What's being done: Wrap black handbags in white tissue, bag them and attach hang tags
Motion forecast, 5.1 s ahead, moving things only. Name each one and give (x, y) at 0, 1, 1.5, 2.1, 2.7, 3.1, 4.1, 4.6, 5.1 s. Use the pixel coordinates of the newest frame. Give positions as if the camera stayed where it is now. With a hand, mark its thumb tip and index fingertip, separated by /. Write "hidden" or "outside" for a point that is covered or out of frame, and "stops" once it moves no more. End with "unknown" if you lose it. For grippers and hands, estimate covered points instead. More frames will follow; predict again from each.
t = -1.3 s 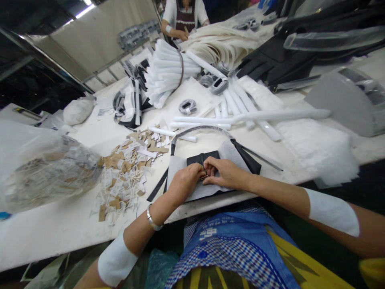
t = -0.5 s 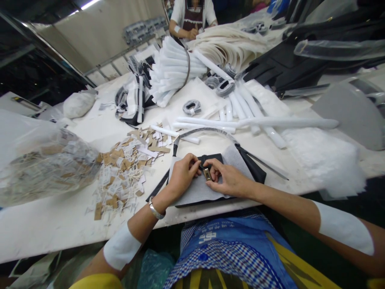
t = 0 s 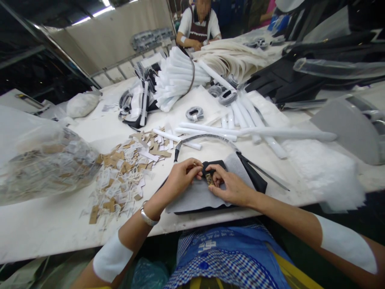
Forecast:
left hand: (202, 167)/(203, 168) (203, 172)/(205, 174) (207, 185)/(209, 181) (215, 176)/(218, 181) (147, 242)/(150, 231) (141, 270)/(142, 271) (203, 209)/(218, 202) (200, 207)/(216, 201) (202, 216)/(207, 196)
right hand: (212, 188)/(206, 171) (213, 186)/(206, 171) (212, 185)/(207, 167) (213, 187)/(208, 161) (212, 186)/(206, 165) (208, 187)/(206, 165) (213, 182)/(206, 162) (226, 197)/(215, 181) (228, 197)/(218, 178)

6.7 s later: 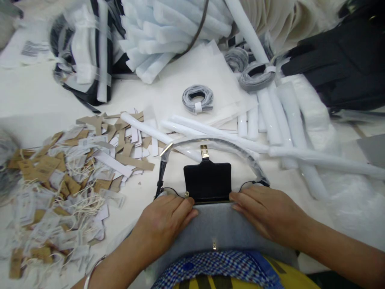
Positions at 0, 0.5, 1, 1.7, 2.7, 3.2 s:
black handbag with gold clasp: (211, 218) (210, 217) (211, 215) (213, 205) (206, 203) (201, 201)
white tissue wrapping sheet: (214, 228) (214, 226) (219, 241) (223, 263) outside outside
left hand: (196, 213)/(193, 205) (199, 207)/(205, 195) (217, 273)/(216, 220) (218, 270)/(218, 227) outside (207, 284)/(228, 279)
right hand: (238, 206)/(229, 199) (229, 198)/(215, 184) (229, 198)/(218, 179) (209, 201)/(201, 181) (214, 244)/(208, 242) (217, 255)/(216, 251)

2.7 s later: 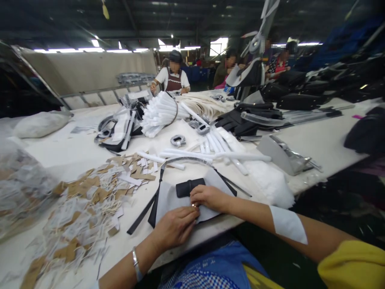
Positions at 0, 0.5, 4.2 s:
stack of white tissue sheets: (179, 134) (179, 134) (194, 130)
right hand: (195, 203)/(191, 205) (196, 204)/(195, 204) (219, 134)/(207, 132)

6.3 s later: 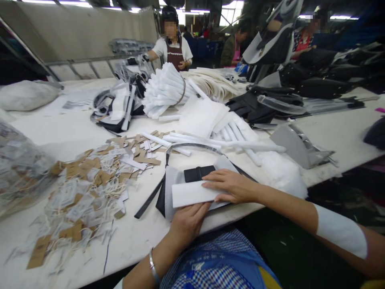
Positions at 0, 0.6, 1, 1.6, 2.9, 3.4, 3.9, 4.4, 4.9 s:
narrow white tissue strip: hidden hidden hidden hidden (235, 209) (224, 204) (222, 203) (220, 207) (219, 200)
left hand: (203, 213)/(211, 201) (203, 220)/(212, 210) (210, 210)/(213, 189) (204, 204)/(214, 190) (203, 206)/(215, 188) (216, 204)/(217, 190) (216, 201)/(223, 188) (216, 204)/(226, 191) (204, 200)/(219, 188)
right hand: (214, 201)/(202, 186) (213, 201)/(201, 193) (214, 203)/(207, 194) (273, 149)/(262, 144) (239, 213)/(229, 208) (235, 199)/(226, 193) (260, 203)/(257, 190) (247, 202)/(241, 191) (253, 197)/(246, 192)

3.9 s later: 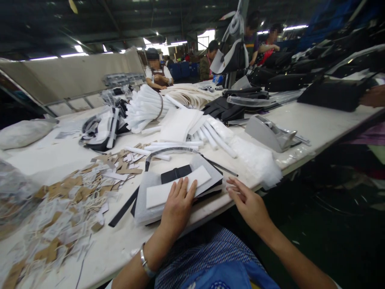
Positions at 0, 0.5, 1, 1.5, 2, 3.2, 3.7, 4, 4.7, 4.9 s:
black handbag with gold clasp: (177, 187) (175, 191) (170, 189) (171, 189) (167, 189) (168, 183) (175, 184) (176, 188) (177, 192) (177, 192)
white rectangular foam pad: (179, 186) (173, 189) (166, 187) (169, 188) (163, 186) (160, 181) (173, 183) (176, 188) (177, 192) (177, 192)
narrow white tissue strip: (196, 197) (190, 200) (187, 192) (188, 195) (182, 196) (175, 188) (179, 197) (177, 205) (177, 211) (177, 210)
narrow white tissue strip: hidden hidden hidden (266, 169) (262, 199) (224, 216) (220, 217) (195, 159) (185, 153) (186, 155)
left hand: (192, 197)/(196, 182) (190, 199)/(195, 184) (176, 197)/(186, 181) (179, 198)/(189, 184) (174, 195)/(181, 179) (170, 191)/(175, 172) (184, 191)/(192, 178) (189, 197)/(196, 184) (192, 199)/(196, 186) (192, 199)/(196, 186)
right hand: (230, 190)/(227, 179) (212, 189)/(211, 182) (217, 183)/(215, 181) (247, 158)/(243, 159) (249, 185)/(243, 187) (195, 169)/(193, 165) (207, 206)/(205, 199) (193, 162)/(190, 161) (181, 150)/(181, 141) (181, 147)/(184, 131)

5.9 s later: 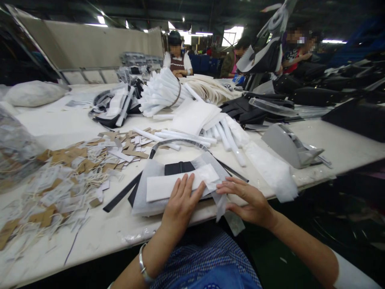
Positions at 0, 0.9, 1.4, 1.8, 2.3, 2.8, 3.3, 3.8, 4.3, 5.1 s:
narrow white tissue strip: (220, 197) (226, 206) (218, 197) (218, 192) (218, 192) (221, 201) (224, 210) (226, 237) (220, 213) (218, 211)
right hand: (224, 204)/(222, 184) (225, 195)/(212, 189) (234, 199)/(217, 199) (195, 168)/(191, 162) (200, 163)/(198, 165) (241, 224)/(233, 208) (239, 232)/(224, 225) (246, 275)/(232, 248) (233, 195)/(234, 185) (229, 221)/(232, 212)

